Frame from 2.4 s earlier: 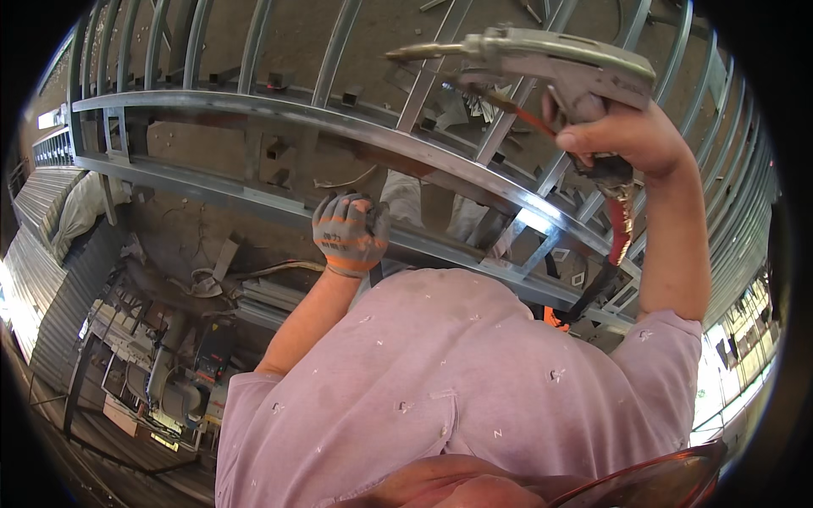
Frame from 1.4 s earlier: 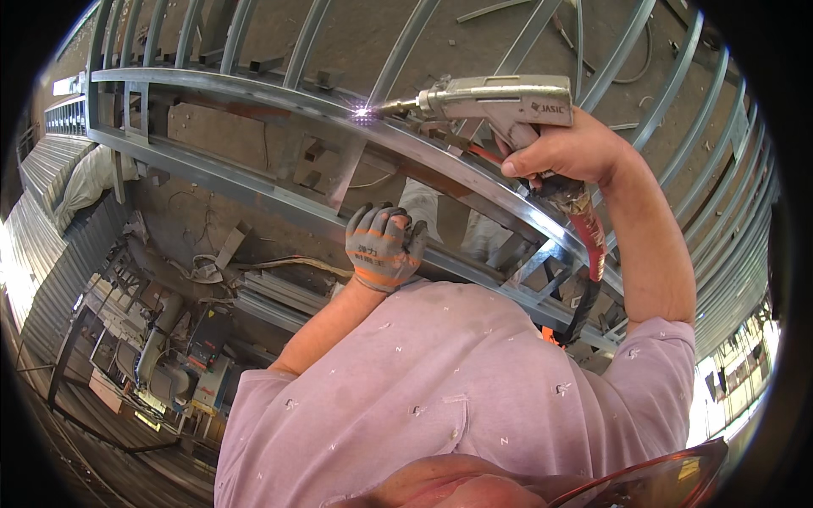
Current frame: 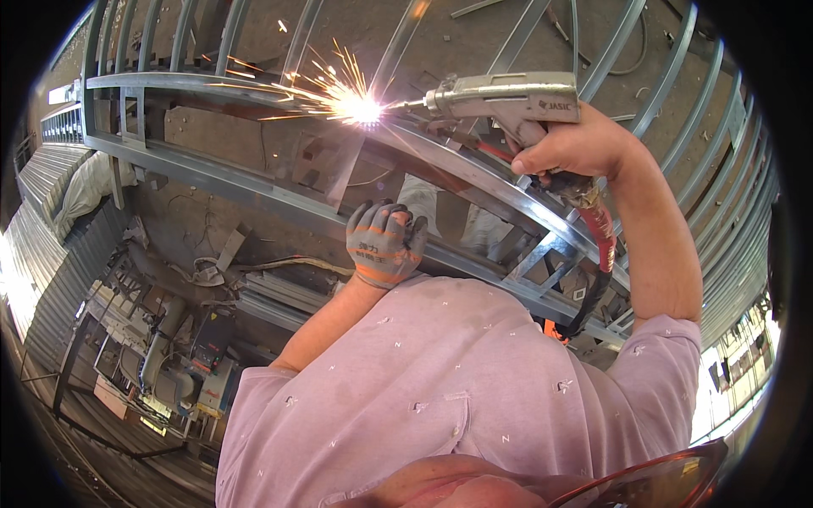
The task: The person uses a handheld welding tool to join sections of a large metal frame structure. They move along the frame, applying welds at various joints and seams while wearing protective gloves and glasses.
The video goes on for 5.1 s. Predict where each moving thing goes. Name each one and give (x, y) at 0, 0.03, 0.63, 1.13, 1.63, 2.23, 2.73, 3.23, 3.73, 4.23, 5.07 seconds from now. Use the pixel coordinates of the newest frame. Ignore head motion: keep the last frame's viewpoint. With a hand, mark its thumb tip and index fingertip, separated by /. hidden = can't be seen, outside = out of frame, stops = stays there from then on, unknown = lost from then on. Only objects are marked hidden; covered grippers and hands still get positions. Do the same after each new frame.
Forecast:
silver handheld laser welding gun: (514, 102) (514, 101) (528, 106) (453, 12) (408, 39) (409, 41) (417, 42) (424, 43) (428, 44) (508, 90) (431, 238)
left hand: (418, 219)/(408, 215) (418, 220)/(407, 214) (333, 216)/(324, 209) (233, 147)/(228, 143) (230, 148)/(227, 145) (229, 149)/(228, 145) (233, 149)/(229, 146) (234, 148)/(229, 147) (230, 145)/(229, 143) (241, 136)/(232, 135) (236, 101)/(226, 94)
right hand: (520, 168)/(505, 143) (521, 169)/(504, 143) (533, 171)/(517, 141) (448, 101)/(446, 78) (413, 108)/(417, 94) (421, 110)/(422, 98) (428, 112)/(425, 96) (437, 113)/(433, 97) (433, 117)/(432, 94) (485, 170)/(493, 136) (436, 267)/(444, 257)

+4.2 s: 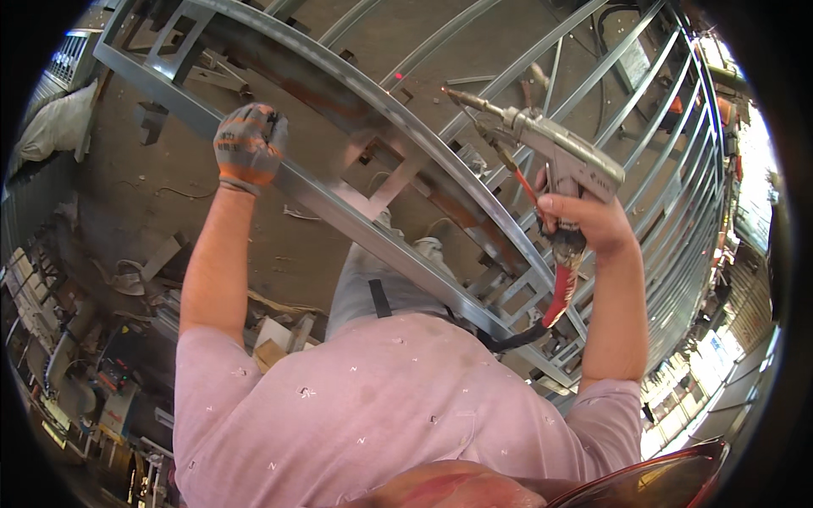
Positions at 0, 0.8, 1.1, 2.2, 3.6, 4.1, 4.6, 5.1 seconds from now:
silver handheld laser welding gun: (565, 155) (462, 255) (448, 232) (449, 224) (455, 229) (451, 243) (418, 194) (414, 186)
left hand: (282, 116)/(273, 111) (285, 81)/(273, 71) (299, 86)/(287, 76) (312, 86)/(301, 74) (314, 86)/(303, 82) (314, 87)/(301, 83) (315, 88)/(305, 85) (317, 91)/(306, 86)
right hand: (542, 200)/(540, 181) (457, 283)/(470, 272) (444, 257)/(456, 243) (449, 249)/(461, 242) (453, 260)/(466, 248) (447, 269)/(460, 257) (421, 226)/(433, 208) (417, 218)/(431, 204)

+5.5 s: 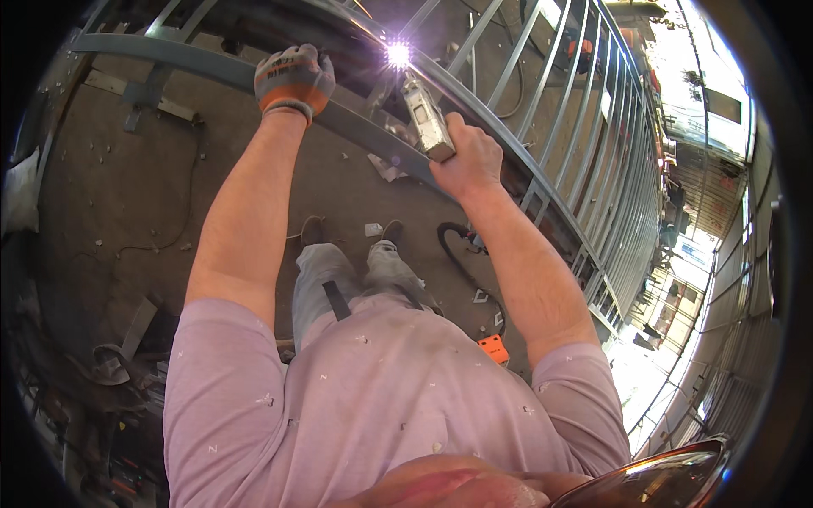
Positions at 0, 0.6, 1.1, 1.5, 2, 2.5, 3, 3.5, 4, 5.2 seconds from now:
silver handheld laser welding gun: (428, 119) (429, 123) (432, 125) (431, 127) (455, 136) (455, 131) (438, 134) (435, 134) (433, 136) (442, 137)
left hand: (323, 55)/(310, 62) (324, 55)/(311, 60) (323, 56)/(309, 60) (320, 56)/(304, 59) (309, 60)/(293, 68) (291, 76)/(273, 79) (286, 83)/(270, 86) (282, 84)/(268, 86) (279, 87)/(266, 88) (273, 84)/(259, 85)
right hand: (436, 148)/(448, 133) (438, 151)/(451, 136) (441, 153)/(452, 136) (437, 152)/(452, 140) (460, 165)/(466, 140) (459, 168)/(443, 152) (449, 169)/(427, 156) (448, 170)/(428, 160) (447, 172)/(428, 164) (455, 174)/(437, 165)

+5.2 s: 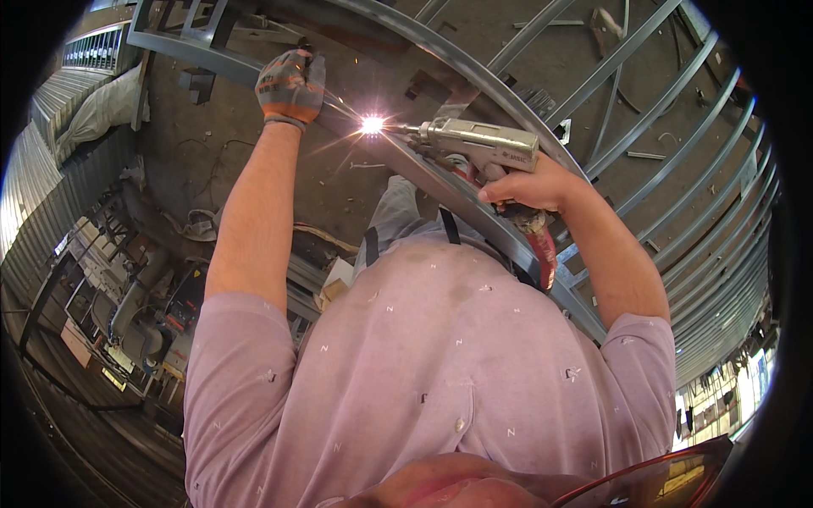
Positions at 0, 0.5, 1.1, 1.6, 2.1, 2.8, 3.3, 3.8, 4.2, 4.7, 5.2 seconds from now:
silver handheld laser welding gun: (488, 145) (524, 181) (520, 178) (516, 182) (516, 184) (519, 184) (573, 231) (542, 344) (585, 331) (597, 285) (596, 283)
left hand: (319, 57)/(308, 57) (317, 57)/(309, 57) (317, 56)/(307, 55) (314, 54)/(307, 54) (314, 56)/(304, 57) (313, 51)/(307, 54) (319, 37)/(310, 36) (341, 29)/(333, 20) (502, 160)/(501, 142) (494, 152)/(488, 132) (493, 148)/(485, 125)
right hand: (483, 195)/(473, 176) (522, 229)/(506, 196) (518, 229)/(504, 189) (513, 228)/(505, 189) (516, 229)/(507, 191) (517, 232)/(505, 194) (541, 260)/(548, 233) (527, 346)/(540, 341) (574, 338)/(589, 333) (591, 301)/(604, 295) (589, 299)/(604, 293)

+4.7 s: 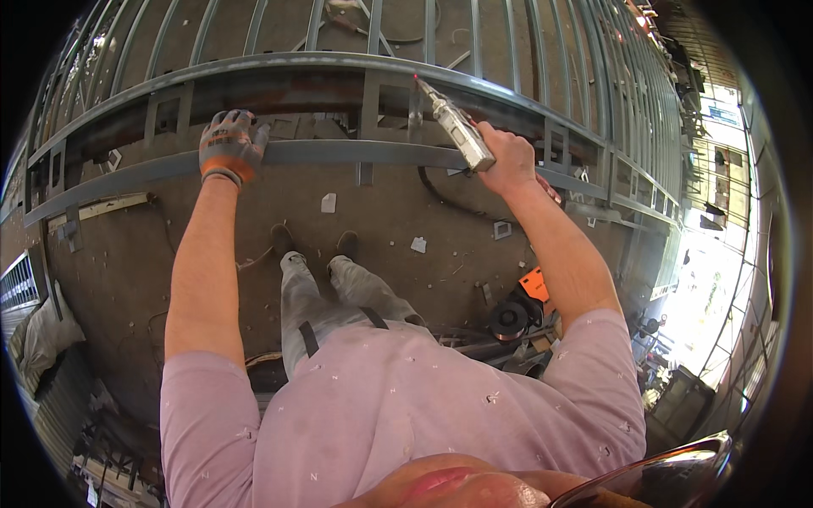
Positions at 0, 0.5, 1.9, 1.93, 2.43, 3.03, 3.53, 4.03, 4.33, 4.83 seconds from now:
silver handheld laser welding gun: (462, 135) (462, 136) (462, 135) (463, 135) (465, 134) (468, 133) (475, 144) (423, 124) stops
right hand: (477, 154)/(478, 134) (476, 156)/(477, 133) (477, 152)/(481, 137) (477, 152)/(481, 137) (480, 149)/(483, 136) (481, 151)/(489, 137) (486, 158)/(486, 140) (442, 141)/(442, 120) stops

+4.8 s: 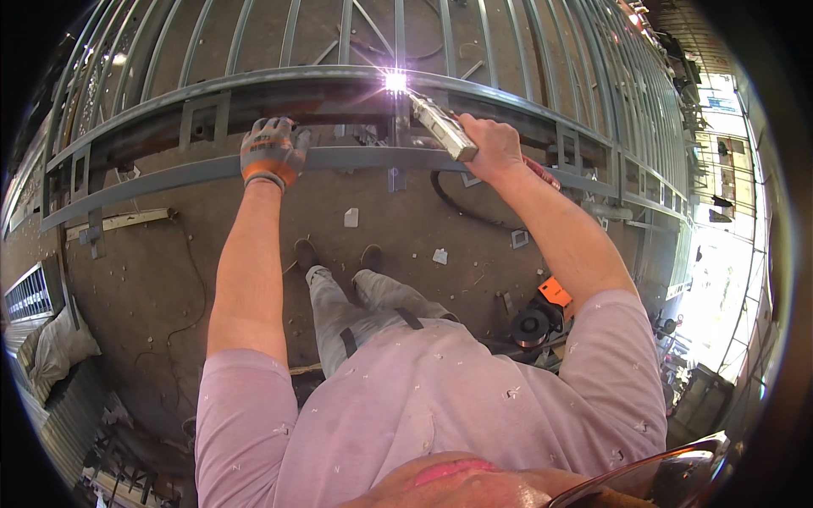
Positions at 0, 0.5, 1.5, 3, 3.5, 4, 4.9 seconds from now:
silver handheld laser welding gun: (445, 130) (447, 132) (453, 137) (507, 131) (499, 136) stops
left hand: (302, 132)/(288, 125) (304, 131)/(288, 125) (305, 134)/(290, 131) (278, 158)/(270, 156) (274, 160)/(268, 157) stops
right hand: (463, 145)/(466, 131) (467, 146)/(468, 131) (471, 150)/(473, 137) (521, 156)/(498, 141) (525, 160)/(499, 149) stops

